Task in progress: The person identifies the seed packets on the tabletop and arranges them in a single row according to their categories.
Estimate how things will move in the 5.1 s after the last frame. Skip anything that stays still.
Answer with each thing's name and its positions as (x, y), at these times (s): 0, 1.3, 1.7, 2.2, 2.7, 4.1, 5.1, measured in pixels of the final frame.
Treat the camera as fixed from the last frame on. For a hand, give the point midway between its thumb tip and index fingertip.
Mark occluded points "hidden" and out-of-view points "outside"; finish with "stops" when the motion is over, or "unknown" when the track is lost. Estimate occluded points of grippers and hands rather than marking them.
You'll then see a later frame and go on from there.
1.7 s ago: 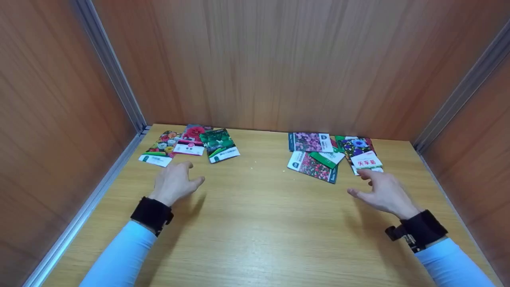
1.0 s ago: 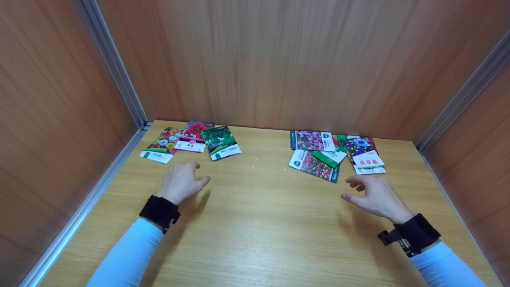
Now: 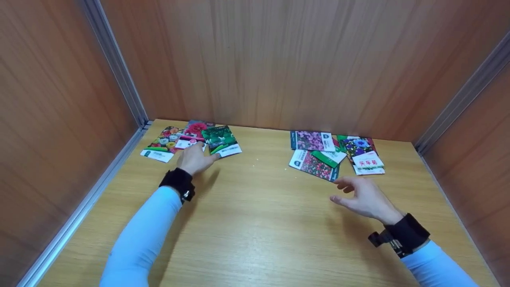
dark green vegetable seed packet: (222, 141) (223, 139) (223, 139) (232, 142) (260, 145) (226, 184) (196, 181)
left hand: (207, 150) (214, 149) (213, 151) (213, 153) (236, 160) (208, 184) (196, 188)
right hand: (329, 191) (268, 162) (260, 164) (259, 166) (265, 157) (248, 178) (253, 180)

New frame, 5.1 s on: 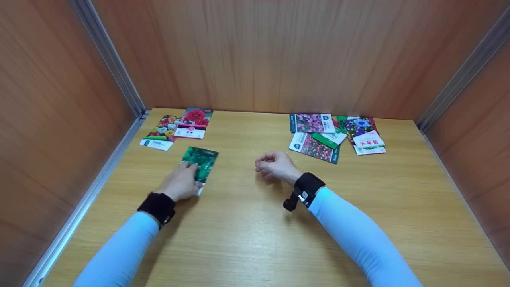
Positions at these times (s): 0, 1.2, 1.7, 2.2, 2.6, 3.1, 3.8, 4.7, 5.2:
dark green vegetable seed packet: (196, 168) (135, 174) (135, 173) (127, 177) stops
multicolored flower seed packet: (162, 132) (162, 132) (162, 132) (162, 132) (162, 129) (166, 134) (198, 146) (196, 171) (180, 176)
left hand: (197, 175) (133, 181) (137, 168) (168, 149) (174, 152) (184, 148) (206, 160) (192, 184) (174, 194)
right hand: (253, 165) (258, 164) (258, 165) (256, 166) (254, 169) (255, 170) (251, 171) (248, 175) (247, 175)

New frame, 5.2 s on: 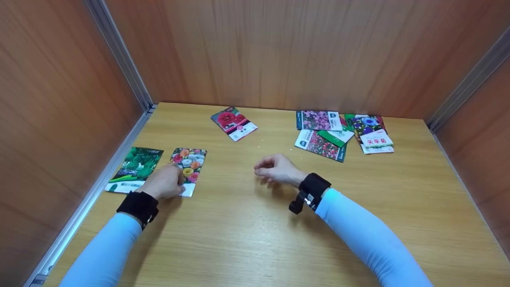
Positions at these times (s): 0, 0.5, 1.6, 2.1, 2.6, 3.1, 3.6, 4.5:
large red flower seed packet: (234, 124) (234, 124) (239, 131) (261, 149) (270, 148) (254, 154) (232, 178) (225, 175)
left hand: (180, 187) (177, 188) (243, 162) (258, 186) (258, 157) (237, 158) (213, 179) (216, 194)
right hand: (252, 171) (253, 171) (271, 161) (276, 152) (274, 157) (262, 161) (239, 175) (228, 177)

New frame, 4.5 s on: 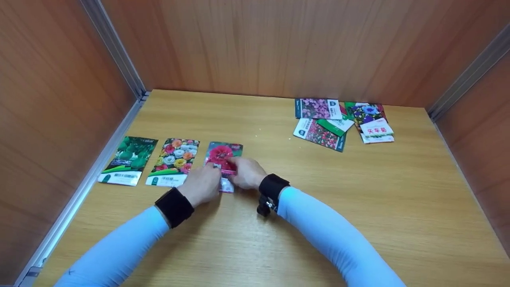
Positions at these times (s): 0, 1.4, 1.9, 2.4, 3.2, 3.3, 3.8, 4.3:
seed packet with small red and pink flowers: (320, 135) (320, 135) (318, 133) (313, 135) (303, 156) (302, 159) (290, 163) (272, 169)
left hand: (213, 185) (225, 168) (286, 155) (304, 147) (292, 162) (290, 164) (282, 182) (267, 188)
right hand: (225, 167) (250, 156) (311, 145) (309, 151) (301, 158) (298, 161) (286, 169) (265, 177)

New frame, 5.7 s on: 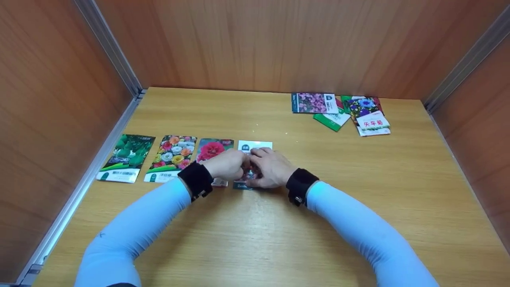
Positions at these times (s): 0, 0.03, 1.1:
seed packet with small red and pink flowers: (253, 164) (254, 164) (265, 174)
left hand: (239, 172) (239, 172) (294, 111)
right hand: (243, 170) (243, 170) (334, 109)

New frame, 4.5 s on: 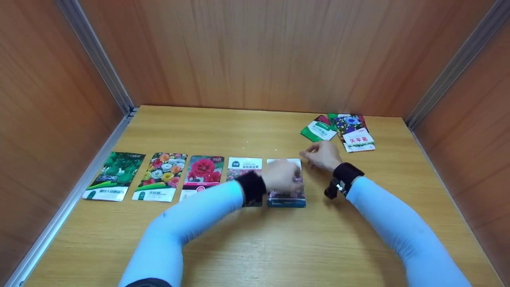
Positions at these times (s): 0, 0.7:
left hand: (295, 184) (305, 130)
right hand: (301, 154) (348, 136)

